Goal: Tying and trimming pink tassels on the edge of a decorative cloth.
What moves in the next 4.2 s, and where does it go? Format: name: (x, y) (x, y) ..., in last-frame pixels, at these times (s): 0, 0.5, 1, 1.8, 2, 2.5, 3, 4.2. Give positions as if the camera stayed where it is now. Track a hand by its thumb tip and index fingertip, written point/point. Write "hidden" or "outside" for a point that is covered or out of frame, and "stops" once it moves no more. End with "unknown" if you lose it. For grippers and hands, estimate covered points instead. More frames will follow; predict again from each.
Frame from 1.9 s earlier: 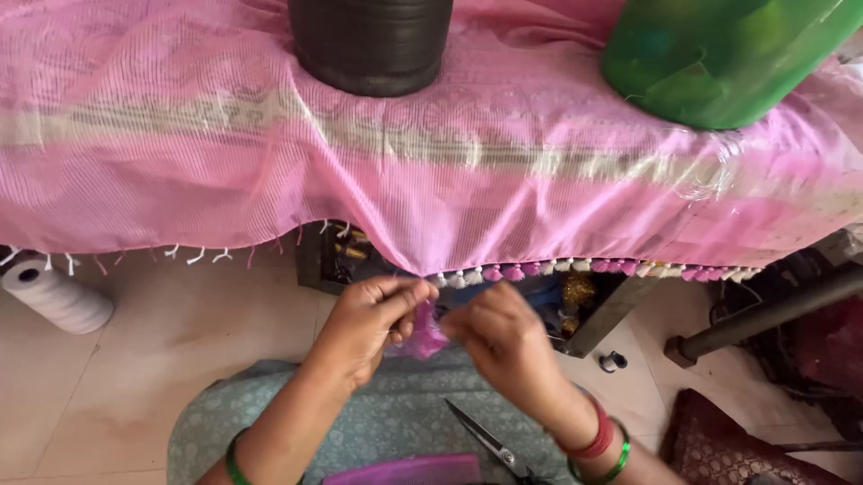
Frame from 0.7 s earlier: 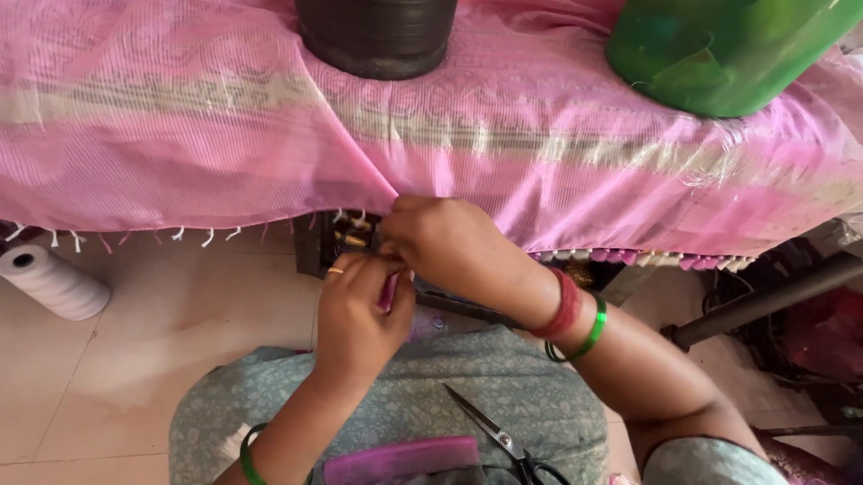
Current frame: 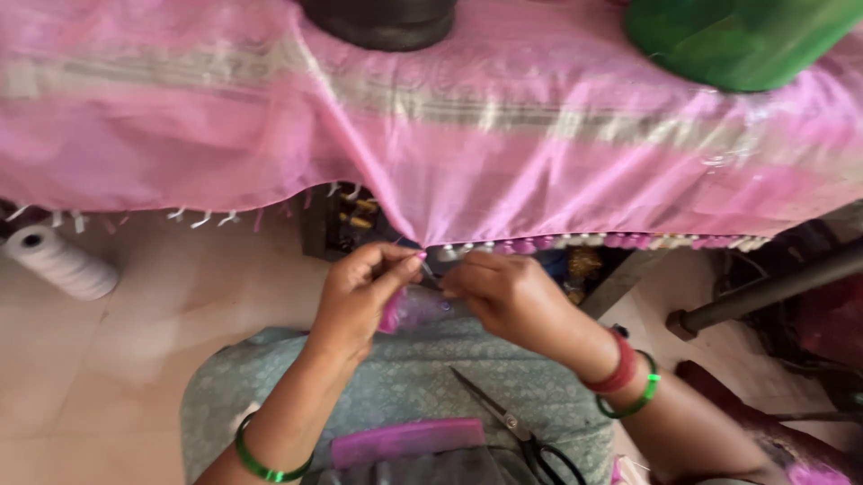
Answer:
bundle of pink silk threads: (394, 310) (402, 308) (411, 306) (403, 313) (423, 298) (418, 295) (427, 284) (429, 307)
left hand: (415, 264)/(417, 259) (402, 261)/(405, 252) (417, 262)/(422, 253) (427, 261)/(428, 256) (427, 262)/(429, 254) (395, 237)/(408, 260) (408, 253)/(397, 254) (417, 277)/(417, 270)
right hand: (468, 290)/(452, 283) (408, 228)/(405, 227) (468, 259)/(457, 249) (439, 234)/(438, 223) (443, 257)/(441, 254) (438, 252)/(435, 252) (432, 256)/(432, 255) (446, 273)/(433, 254)

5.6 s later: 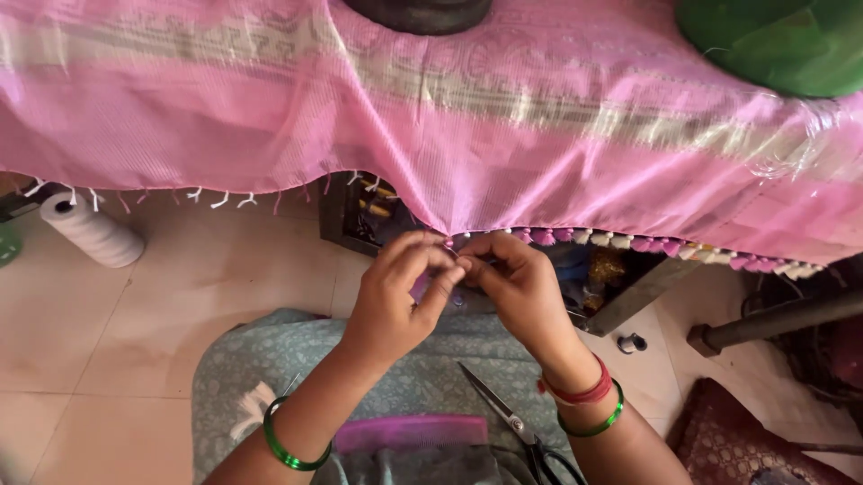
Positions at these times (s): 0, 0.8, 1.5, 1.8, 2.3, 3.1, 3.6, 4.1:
bundle of pink silk threads: (426, 280) (433, 283) (444, 301) (427, 303) (443, 292) (444, 293) (448, 284) (430, 283)
left hand: (455, 270)/(446, 260) (423, 242)/(410, 245) (454, 274)/(454, 268) (439, 267)/(442, 261) (429, 263)/(424, 256) (459, 261)/(450, 253) (440, 240)/(436, 243) (425, 251)/(417, 253)
right hand: (466, 265)/(460, 258) (485, 270)/(453, 253) (477, 267)/(472, 254) (460, 264)/(459, 246) (453, 266)/(443, 241) (475, 267)/(477, 248) (488, 250)/(499, 253) (469, 254)/(475, 254)

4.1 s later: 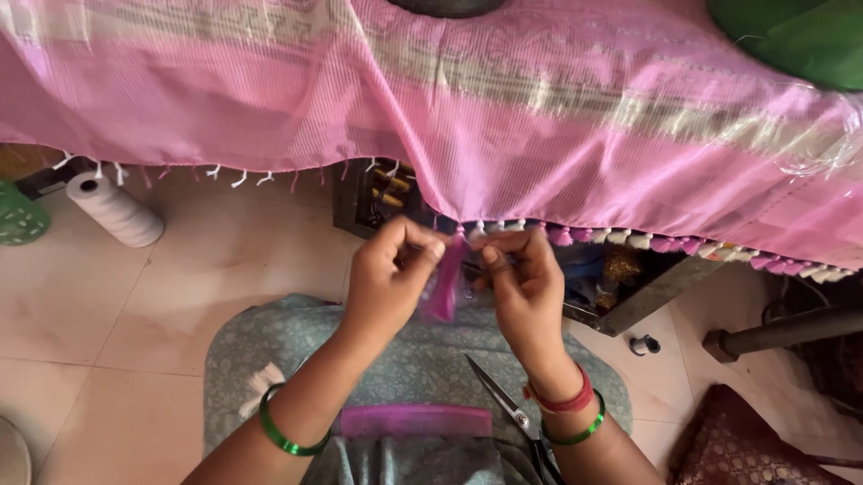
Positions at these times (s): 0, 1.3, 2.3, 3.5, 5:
black-handled scissors: (522, 423) (583, 441) (517, 309) (597, 300) (522, 248)
bundle of pink silk threads: (446, 276) (436, 256) (423, 275) (445, 245) (447, 261)
left hand: (443, 244)/(435, 246) (429, 215)/(420, 221) (425, 232)/(415, 240) (462, 206)/(470, 202) (455, 224)/(462, 225)
right hand: (487, 248)/(494, 249) outside/(603, 484) (540, 387)/(547, 373) (610, 367)/(623, 348) (548, 319)/(583, 276)

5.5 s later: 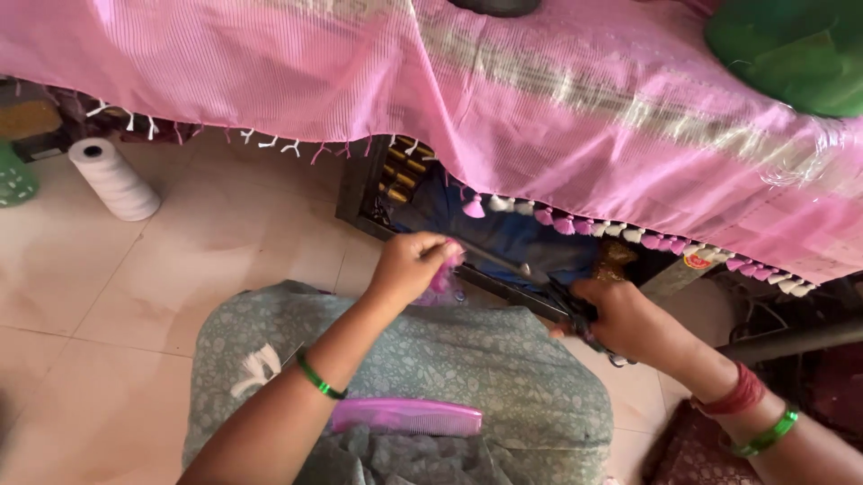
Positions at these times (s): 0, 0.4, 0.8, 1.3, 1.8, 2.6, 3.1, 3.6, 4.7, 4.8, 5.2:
black-handled scissors: (537, 276) (523, 422) (479, 418) (498, 412) (518, 406) stops
pink plastic comb: (406, 416) (406, 416) (406, 416) (406, 416) (406, 416) (406, 416) (406, 416) (406, 416) (406, 416) (406, 416) (409, 381)
bundle of pink silk threads: (442, 276) (449, 303) (490, 327) (440, 310) (445, 319) hidden hidden (522, 319) (437, 337) (444, 308) (356, 228)
left hand: (453, 248)/(459, 253) (459, 286)/(468, 293) (485, 266)/(502, 275) (448, 266)/(467, 271) (414, 290)/(426, 292) (435, 319)/(436, 313) (450, 329)/(462, 291) (443, 346)/(448, 293) (466, 309)/(469, 307) (435, 276)/(440, 276) (360, 197)/(364, 200)
right hand: (564, 326)/(566, 310) (575, 473)/(569, 456) (461, 390)/(453, 365) (445, 343)/(428, 338) (485, 304)/(477, 297) (479, 299)/(485, 299) (441, 323)/(444, 317) (577, 294)/(579, 289) (501, 319)/(516, 294) (466, 364)/(465, 343) (434, 411)/(432, 399)

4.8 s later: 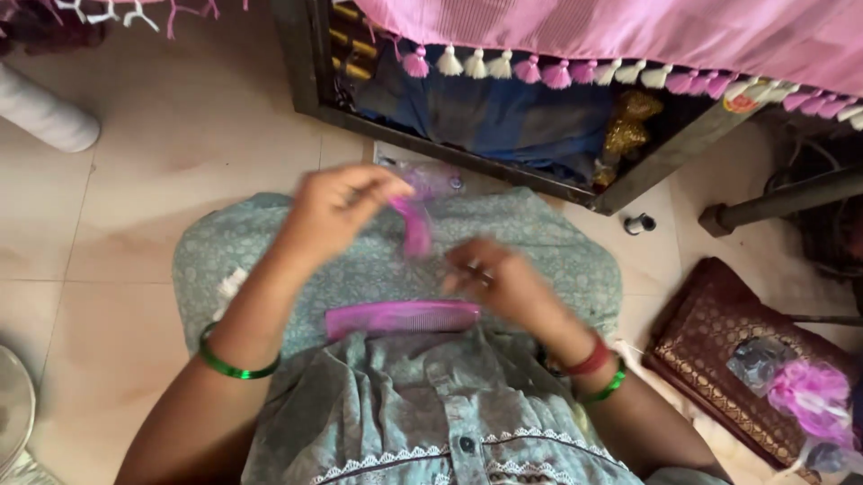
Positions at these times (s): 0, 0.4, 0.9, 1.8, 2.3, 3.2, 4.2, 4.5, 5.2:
pink plastic comb: (402, 318) (386, 312) (757, 295) (618, 264) (617, 250) (606, 287) (576, 285) (653, 295) hidden
bundle of pink silk threads: (414, 225) (269, 142) (424, 214) (561, 277) (564, 269) (557, 291) (548, 292) (465, 215) hidden
left hand: (396, 189)/(405, 187) (260, 97)/(270, 100) (605, 167)/(602, 165) (513, 279)/(510, 285) (508, 287)/(502, 293) (512, 299)/(505, 305) (500, 296)/(493, 304) (423, 196)/(426, 191) (500, 265)/(494, 251)
right hand: (455, 282)/(451, 259) (431, 332)/(428, 320) (746, 318)/(701, 301) (631, 311)/(628, 294) (648, 293)/(650, 292) (623, 325)/(629, 310) (621, 323)/(622, 310) (655, 330)/(661, 325) (492, 243)/(488, 233)

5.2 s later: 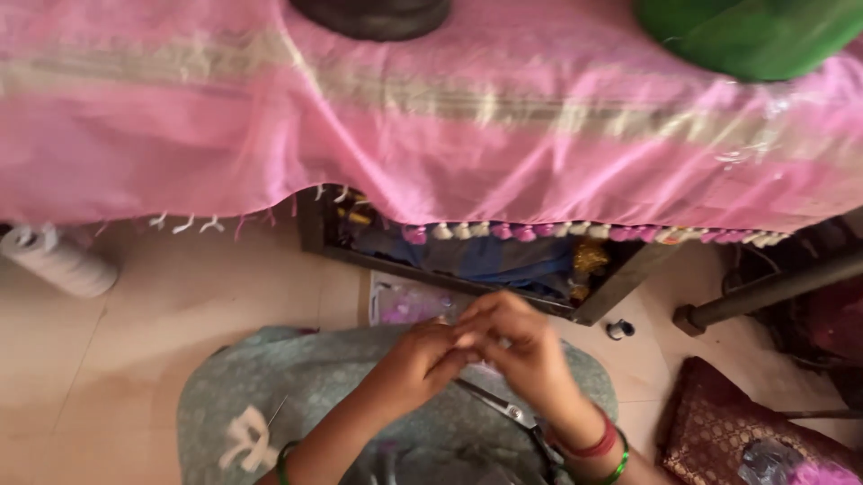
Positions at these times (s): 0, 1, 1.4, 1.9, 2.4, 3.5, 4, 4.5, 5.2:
bundle of pink silk threads: hidden (471, 306) (430, 299) (427, 278) (427, 286) (425, 313) (436, 307) (430, 314) (426, 277)
left hand: (474, 362)/(468, 348) (410, 247)/(414, 242) (411, 269)/(414, 265) (413, 271)/(417, 270) (414, 272)/(419, 272) (442, 265)/(458, 258) (451, 278)/(460, 285) (449, 260)/(458, 250) (430, 223)/(444, 230)
right hand: (462, 344)/(458, 336) (473, 275)/(473, 263) (451, 270)/(430, 247) (453, 264)/(430, 243) (447, 259)/(429, 243) (477, 250)/(474, 242) (476, 250)/(484, 243) (471, 231)/(483, 228) (465, 229)/(463, 234)

